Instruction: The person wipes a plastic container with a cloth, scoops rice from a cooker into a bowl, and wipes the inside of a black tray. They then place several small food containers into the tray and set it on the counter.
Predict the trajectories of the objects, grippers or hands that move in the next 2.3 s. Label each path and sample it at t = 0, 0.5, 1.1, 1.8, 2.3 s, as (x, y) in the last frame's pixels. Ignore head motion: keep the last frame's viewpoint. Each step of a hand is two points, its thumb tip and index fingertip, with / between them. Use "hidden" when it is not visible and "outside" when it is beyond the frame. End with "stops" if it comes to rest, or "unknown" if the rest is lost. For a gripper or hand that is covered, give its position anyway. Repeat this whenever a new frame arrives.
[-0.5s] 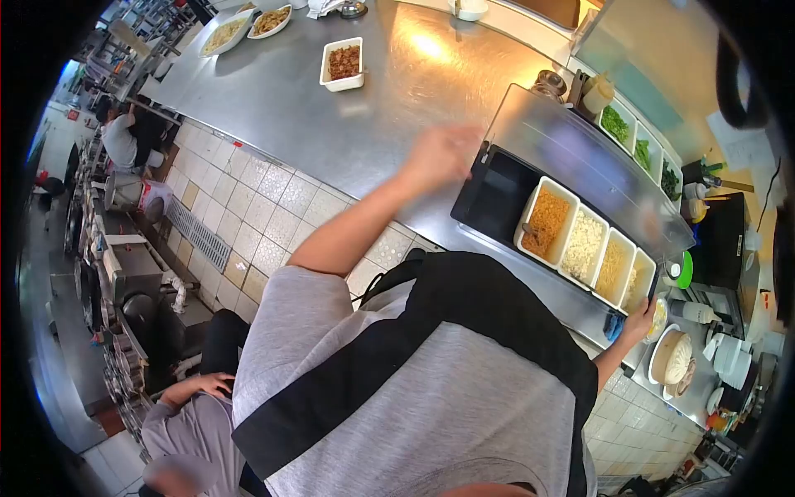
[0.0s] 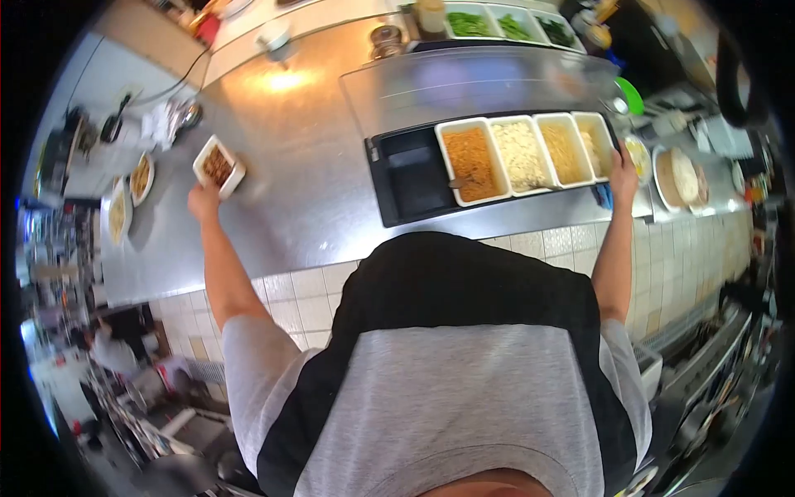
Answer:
white container of brown chopped meat: (219, 166) (339, 167) (423, 165) (418, 171) (300, 183)
black condiment tray with clear lid: (494, 162) (493, 161) (496, 160) (502, 159) (404, 164)
left hand: (209, 177)/(208, 186) (309, 181)/(306, 165) (398, 177)/(392, 158) (383, 181)/(366, 170) (268, 195)/(265, 194)

